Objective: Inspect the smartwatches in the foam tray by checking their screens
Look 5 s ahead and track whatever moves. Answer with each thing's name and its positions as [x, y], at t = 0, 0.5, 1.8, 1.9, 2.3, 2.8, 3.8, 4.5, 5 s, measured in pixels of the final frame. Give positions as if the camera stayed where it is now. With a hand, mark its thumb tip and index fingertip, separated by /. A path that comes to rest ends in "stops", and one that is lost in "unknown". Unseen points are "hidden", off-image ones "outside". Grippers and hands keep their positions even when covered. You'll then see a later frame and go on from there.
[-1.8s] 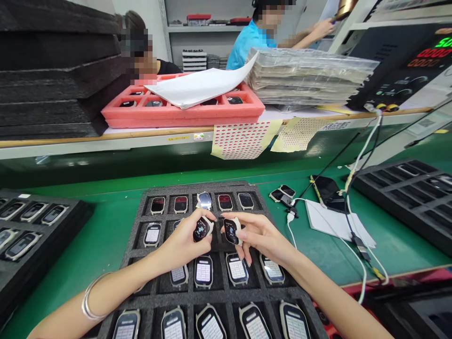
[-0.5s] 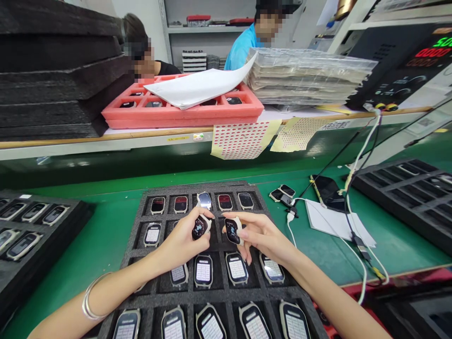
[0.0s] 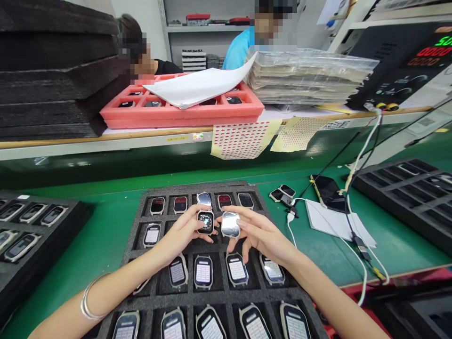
silver smartwatch: [230, 224] [234, 224] [227, 233] stops
silver smartwatch: hidden hidden [254, 230] [254, 230] [256, 229] [248, 217] [234, 231] stops
left hand: [207, 221]/[212, 208] [208, 228]/[217, 215] [217, 219]/[215, 214] [219, 222]/[214, 214] [219, 231]/[215, 217] [222, 236]/[220, 217] [210, 236]/[217, 220] [206, 236]/[215, 221] [208, 237]/[216, 223]
right hand: [236, 221]/[223, 207] [235, 224]/[224, 207] [244, 222]/[239, 217] [252, 220]/[251, 225] [251, 228]/[249, 222] [255, 216]/[243, 195] [240, 231]/[224, 212] stops

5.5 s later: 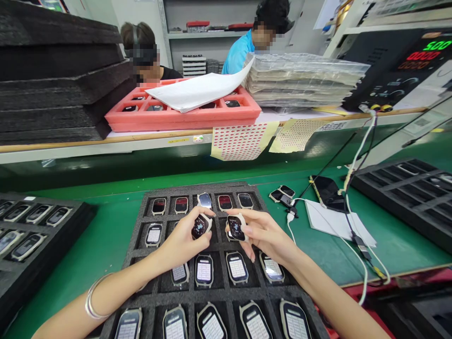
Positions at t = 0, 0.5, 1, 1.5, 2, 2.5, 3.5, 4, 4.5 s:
silver smartwatch: [201, 226] [203, 225] [209, 229] [210, 229] [210, 230] [210, 230] [201, 242] stops
silver smartwatch: [236, 227] [233, 227] [234, 224] [236, 224] [254, 220] [255, 239] stops
silver smartwatch: [159, 205] [159, 205] [159, 205] [159, 205] [159, 205] [159, 205] [159, 205] [150, 208] [172, 193]
silver smartwatch: [245, 201] [245, 201] [245, 201] [245, 201] [245, 201] [245, 201] [245, 201] [225, 192] [197, 180]
black foam tray of smartwatches: [208, 264] [208, 264] [208, 264] [208, 264] [208, 264] [208, 264] [206, 277] [187, 254] [187, 254]
left hand: [207, 233]/[214, 217] [211, 234]/[214, 213] [209, 229]/[217, 214] [210, 232]/[219, 217] [219, 225]/[218, 217] [219, 226]/[218, 219] [157, 201]/[158, 202] [163, 206]/[159, 205] [177, 174]/[188, 178]
right hand: [241, 227]/[227, 210] [240, 227]/[224, 208] [237, 225]/[226, 203] [235, 225]/[227, 206] [253, 230]/[247, 210] [254, 212]/[247, 198] [245, 206]/[244, 207] unknown

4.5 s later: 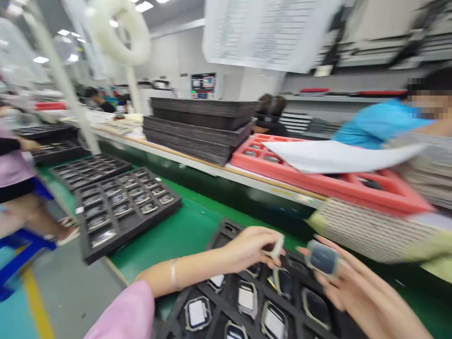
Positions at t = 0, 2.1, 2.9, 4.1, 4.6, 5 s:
silver smartwatch: [275, 249] [273, 260] [287, 282] [270, 281] [273, 285] [271, 285]
silver smartwatch: [323, 258] [319, 283] [345, 300] [334, 303] [336, 307] [339, 310]
left hand: [285, 234]/[288, 241] [286, 279]/[290, 254] [290, 287]/[291, 264] [278, 295]/[283, 280] [278, 299]/[286, 281] [276, 300]/[286, 285]
right hand: [334, 262]/[318, 240] [332, 292]/[308, 267] [342, 295]/[313, 266] [323, 316]/[307, 284] [325, 326]/[308, 289] [326, 330]/[308, 291]

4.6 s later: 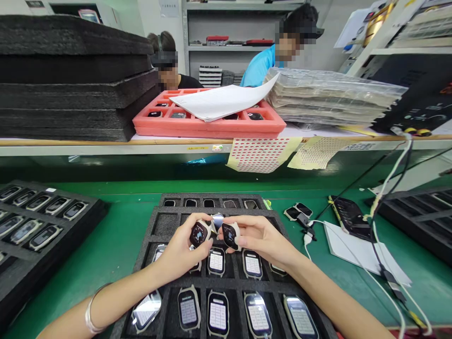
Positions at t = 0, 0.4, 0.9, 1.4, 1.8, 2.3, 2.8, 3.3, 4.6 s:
left hand: [208, 239]/[213, 221] [207, 241]/[213, 224] [207, 240]/[212, 222] [207, 240]/[212, 223] [205, 241]/[209, 227] [208, 240]/[210, 225] [204, 228]/[210, 214] [211, 237]/[211, 215] [206, 241]/[209, 227]
right hand: [236, 241]/[224, 220] [237, 244]/[224, 222] [237, 244]/[224, 222] [236, 242]/[224, 221] [237, 245]/[224, 224] [237, 242]/[223, 222] [235, 227]/[223, 208] [236, 227]/[223, 205] [233, 242]/[221, 221]

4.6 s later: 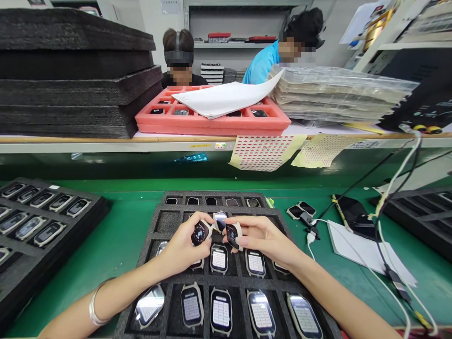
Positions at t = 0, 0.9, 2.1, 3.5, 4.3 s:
silver smartwatch: [234, 234] [233, 233] [233, 236] [237, 229] [267, 223]
left hand: [209, 239]/[213, 225] [207, 236]/[212, 222] [208, 239]/[212, 227] [207, 231]/[215, 216] [215, 229]/[214, 219]
right hand: [237, 241]/[224, 220] [236, 239]/[223, 218] [237, 240]/[222, 219] [234, 228]/[225, 210] [267, 230]/[260, 210]

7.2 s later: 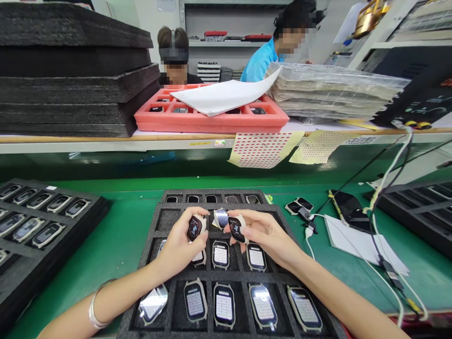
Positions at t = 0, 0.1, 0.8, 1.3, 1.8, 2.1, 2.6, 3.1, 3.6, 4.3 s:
silver smartwatch: [196, 227] [196, 227] [197, 229] [196, 228] [205, 228] [207, 227] [209, 230] [208, 229] [205, 222] [200, 224]
silver smartwatch: [237, 229] [237, 229] [239, 229] [240, 230] [233, 227] [236, 224] [238, 227] [239, 221] [237, 219] [239, 226]
left hand: [204, 232]/[207, 215] [204, 231]/[207, 215] [205, 234]/[209, 218] [204, 232]/[208, 216] [209, 226]/[213, 210] [207, 225]/[214, 211] [208, 231]/[217, 215] [216, 226]/[215, 214] [215, 229]/[210, 206] [211, 228]/[210, 209]
right hand: [240, 229]/[227, 213] [240, 230]/[228, 213] [242, 229]/[228, 211] [244, 230]/[230, 212] [240, 223]/[224, 211] [238, 225]/[227, 204] [237, 225]/[227, 205] [242, 216]/[231, 200] [244, 215]/[232, 199] [245, 228]/[232, 209]

